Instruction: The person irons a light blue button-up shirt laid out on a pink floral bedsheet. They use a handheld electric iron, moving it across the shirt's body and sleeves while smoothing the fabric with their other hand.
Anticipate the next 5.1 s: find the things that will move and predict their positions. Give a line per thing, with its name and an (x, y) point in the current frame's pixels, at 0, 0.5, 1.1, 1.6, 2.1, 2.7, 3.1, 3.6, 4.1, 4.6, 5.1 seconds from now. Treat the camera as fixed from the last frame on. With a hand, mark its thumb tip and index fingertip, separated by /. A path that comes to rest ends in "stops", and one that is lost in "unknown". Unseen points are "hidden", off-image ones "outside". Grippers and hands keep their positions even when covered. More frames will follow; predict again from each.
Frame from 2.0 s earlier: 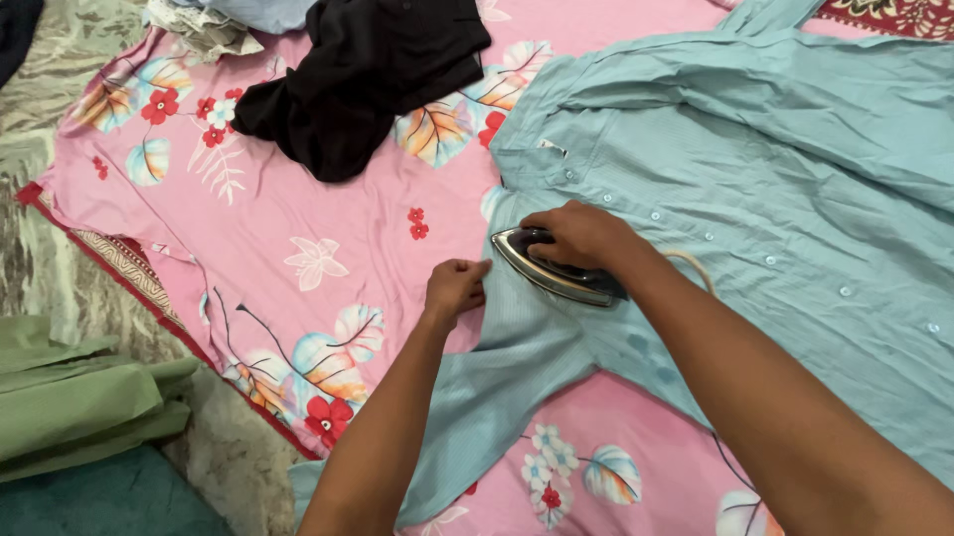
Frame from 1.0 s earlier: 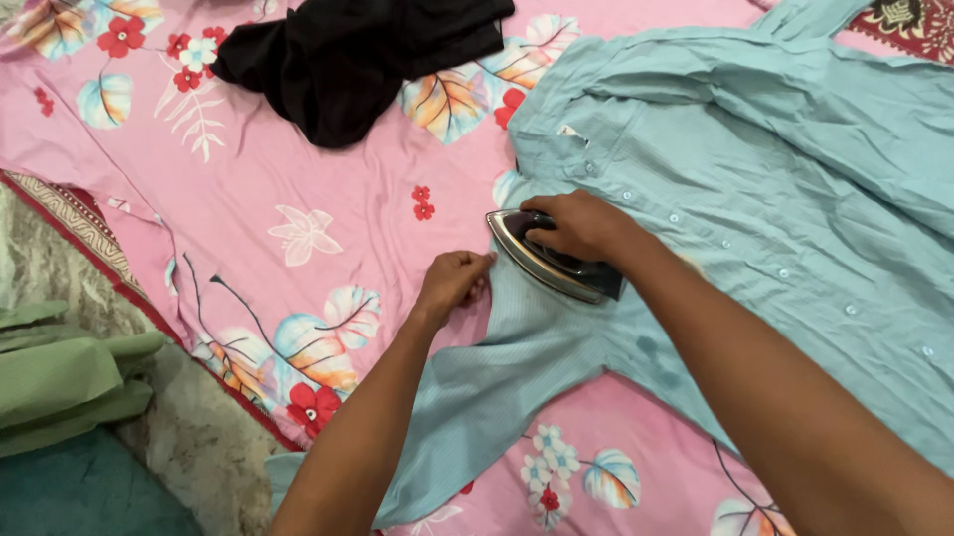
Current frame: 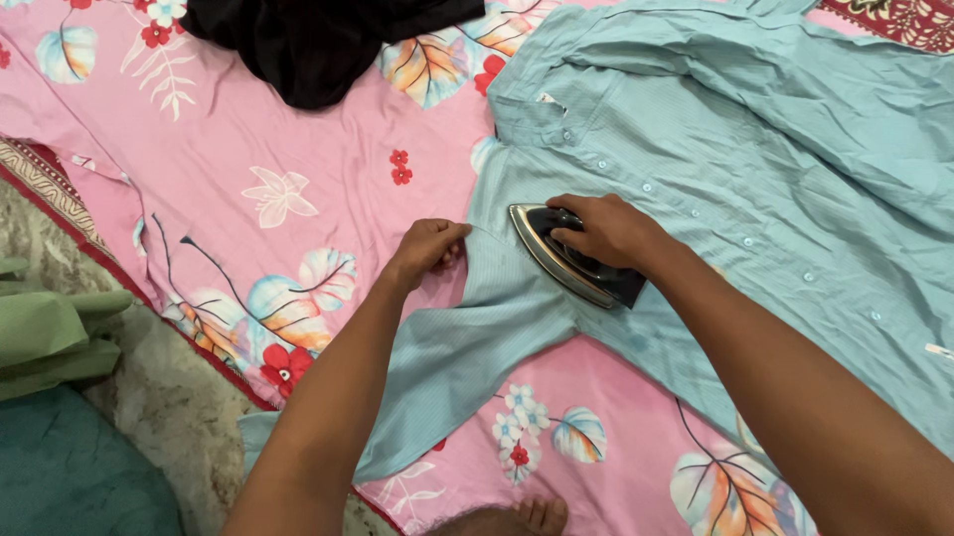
black and chrome electric iron: (575, 256) (516, 212) (551, 234) (634, 308) (662, 356) (617, 314) (644, 336) (759, 423) (864, 473) (889, 490) (939, 459)
left hand: (466, 227)/(455, 247) (469, 228)/(462, 248) (469, 230)/(457, 247) (539, 346)/(547, 342) (523, 344)/(534, 336) (518, 340)/(534, 329) (511, 347)/(528, 336) (617, 335)/(629, 269) (616, 339)/(624, 271) (620, 340)/(632, 272) (624, 339)/(637, 271)
right hand: (555, 236)/(549, 206) (493, 192)/(491, 163) (531, 216)/(531, 186) (620, 291)/(620, 258) (646, 339)/(645, 304) (599, 284)/(612, 260) (619, 314)/(625, 279) (751, 415)/(770, 395) (868, 464)/(907, 474) (888, 486)/(934, 494) (946, 428)/outside

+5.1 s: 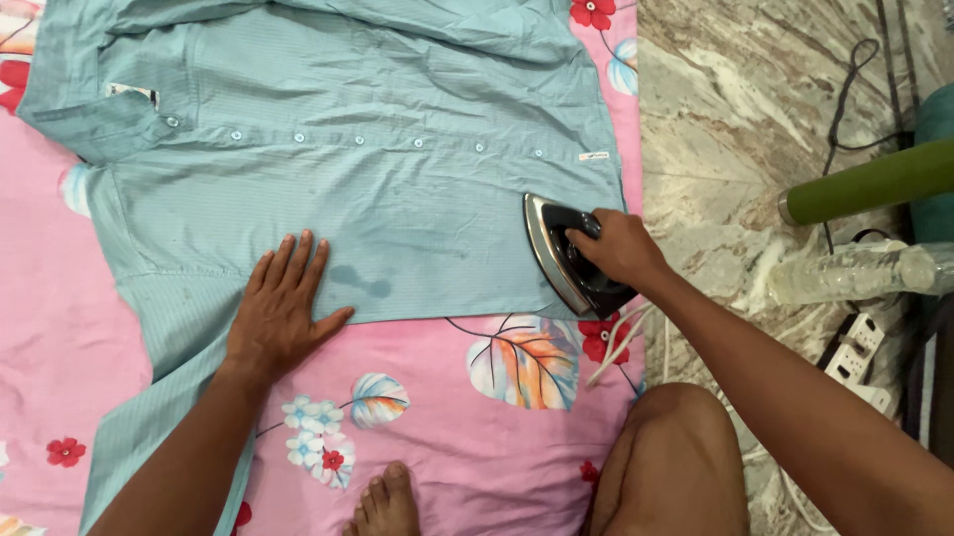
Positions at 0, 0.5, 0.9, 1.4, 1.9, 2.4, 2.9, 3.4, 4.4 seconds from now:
black and chrome electric iron: (575, 256) (611, 279) (611, 215) (512, 228) (499, 234) (515, 266) (552, 273) (559, 270) (540, 285)
left hand: (349, 310)/(320, 240) (357, 304)/(339, 250) (456, 411)/(452, 406) (572, 302)/(574, 303) (576, 297)/(579, 300) (585, 302)/(586, 302) (449, 227)/(413, 187) (446, 246)/(409, 192) (411, 241)/(393, 191)
right hand: (569, 235)/(594, 237) (604, 258)/(631, 258) (602, 219)/(625, 199) (491, 226)/(513, 216) (482, 229)/(505, 220) (507, 272)/(527, 258) (545, 274)/(559, 265) (563, 281)/(579, 269) (532, 288)/(554, 279)

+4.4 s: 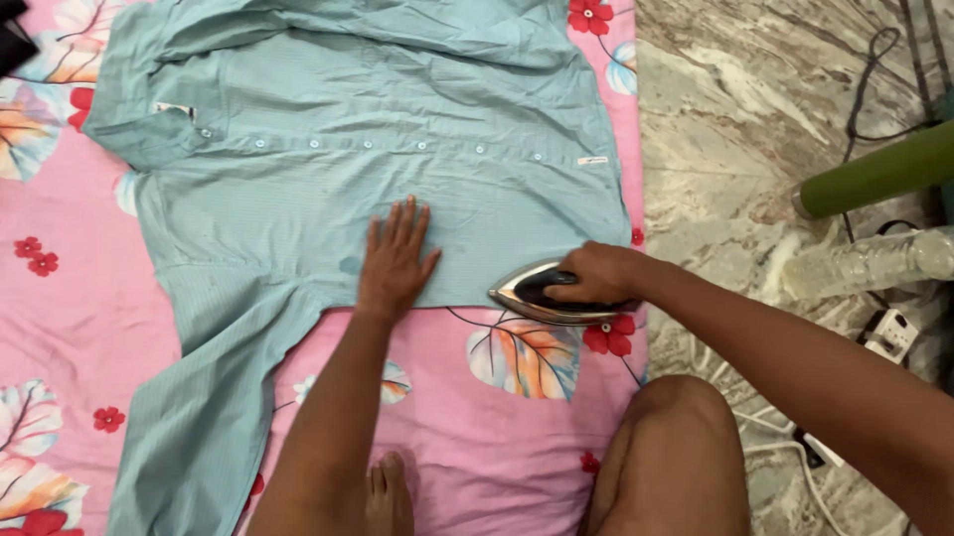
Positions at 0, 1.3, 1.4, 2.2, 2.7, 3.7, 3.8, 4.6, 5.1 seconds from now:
black and chrome electric iron: (559, 293) (583, 246) (583, 247) (542, 286) (560, 289) (580, 277) (581, 276) (563, 303) (573, 236)
left hand: (438, 250)/(422, 205) (416, 252)/(385, 200) (416, 251)/(385, 200) (410, 250)/(386, 201) (408, 249)/(383, 199) (598, 183)/(599, 168) (603, 177)/(603, 164) (566, 175)/(568, 161) (552, 174)/(543, 161)
right hand: (550, 296)/(574, 289) (572, 215)/(596, 229) (571, 216)/(597, 229) (527, 288)/(552, 282) (550, 291)/(573, 288) (585, 264)/(590, 243) (587, 264)/(590, 242) (557, 303)/(566, 271) (572, 247)/(570, 212)

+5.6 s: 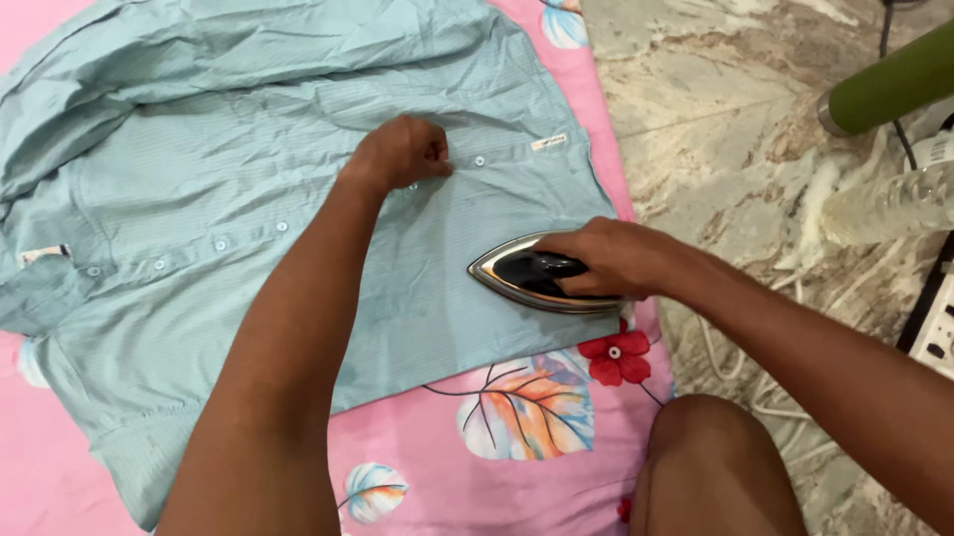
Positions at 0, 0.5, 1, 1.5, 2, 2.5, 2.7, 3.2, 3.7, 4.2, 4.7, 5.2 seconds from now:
black and chrome electric iron: (546, 274) (559, 241) (579, 250) (591, 217) (622, 209) (616, 212) (613, 190) (610, 195) (570, 292) (546, 288) (553, 273) (566, 202)
left hand: (447, 171)/(435, 161) (422, 173)/(396, 177) (419, 160)/(390, 165) (445, 313)/(451, 251) (426, 308)/(430, 233) (403, 265)/(379, 195) (402, 265)/(378, 195) (399, 262)/(374, 191) (398, 259)/(374, 189) (402, 247)/(377, 176) (575, 142)/(603, 94) (530, 133)/(545, 93)
right hand: (563, 284)/(543, 254) (561, 230)/(571, 209) (577, 209)/(592, 181) (594, 176)/(603, 153) (621, 162)/(632, 140) (614, 170)/(623, 151) (614, 144)/(624, 127) (607, 150)/(616, 128) (570, 256)/(576, 225) (546, 261)/(554, 225) (562, 241)/(549, 229) (572, 157)/(561, 151)

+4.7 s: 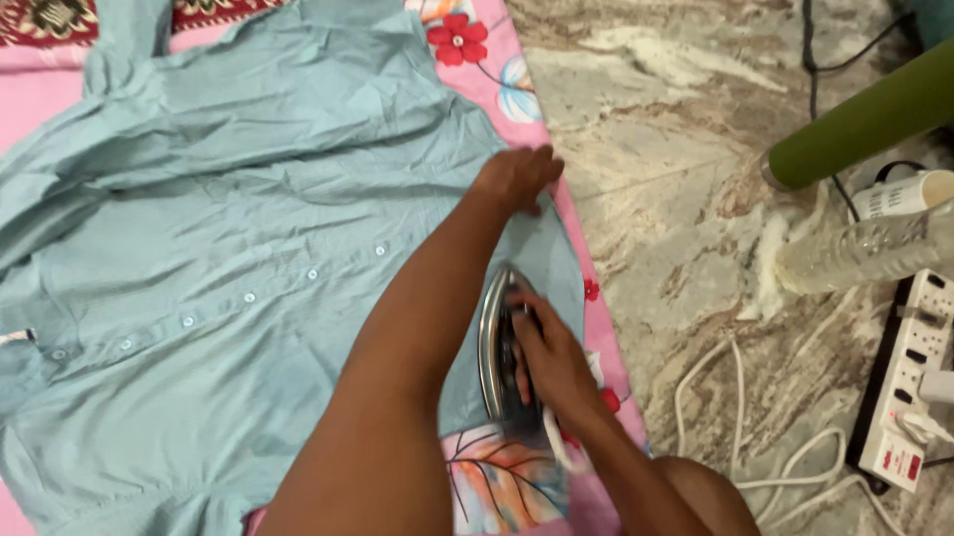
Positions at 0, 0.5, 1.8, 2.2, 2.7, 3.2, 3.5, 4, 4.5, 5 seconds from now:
black and chrome electric iron: (513, 351) (522, 278) (571, 314) (431, 368) (327, 392) (336, 406) (301, 365) (279, 378) (276, 393) (246, 349)
left hand: (534, 214)/(554, 169) (485, 213)/(495, 176) (304, 435)/(249, 385) (260, 419)/(215, 378) (155, 329)/(140, 298) (135, 308)/(126, 298) (133, 313)/(116, 308) (202, 398)/(173, 350) (260, 259)/(258, 254) (192, 378)/(146, 334)
right hand: (518, 320)/(506, 307) (522, 236)/(512, 230) (568, 300)/(575, 291) (425, 386)/(431, 348) (285, 388)/(312, 349) (313, 399)/(310, 354) (271, 349)/(286, 311) (261, 354)/(260, 338) (262, 366)/(263, 356) (225, 309)/(225, 306)

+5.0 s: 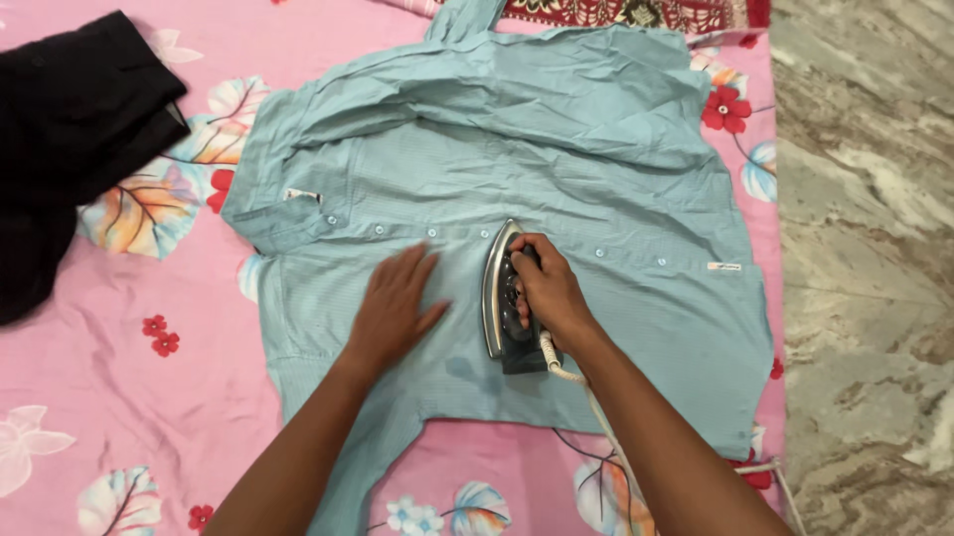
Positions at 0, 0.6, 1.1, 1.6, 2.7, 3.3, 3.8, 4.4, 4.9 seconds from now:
black and chrome electric iron: (514, 298) (526, 290) (599, 388) (593, 303) (598, 380) (651, 316) (649, 300) (651, 295) (702, 380)
left hand: (446, 305)/(431, 256) (413, 324)/(376, 269) (415, 323)/(379, 267) (412, 325)/(377, 269) (418, 310)/(382, 259) (421, 311)/(385, 261) (422, 316)/(385, 266) (423, 316)/(387, 266) (426, 306)/(391, 254)
right hand: (517, 259)/(510, 257) (517, 248)/(515, 243) (598, 351)/(595, 336) (588, 258)/(584, 254) (594, 349)/(594, 340) (652, 277)/(652, 269) (657, 261)/(657, 252) (653, 255)/(651, 248) (706, 341)/(706, 331)

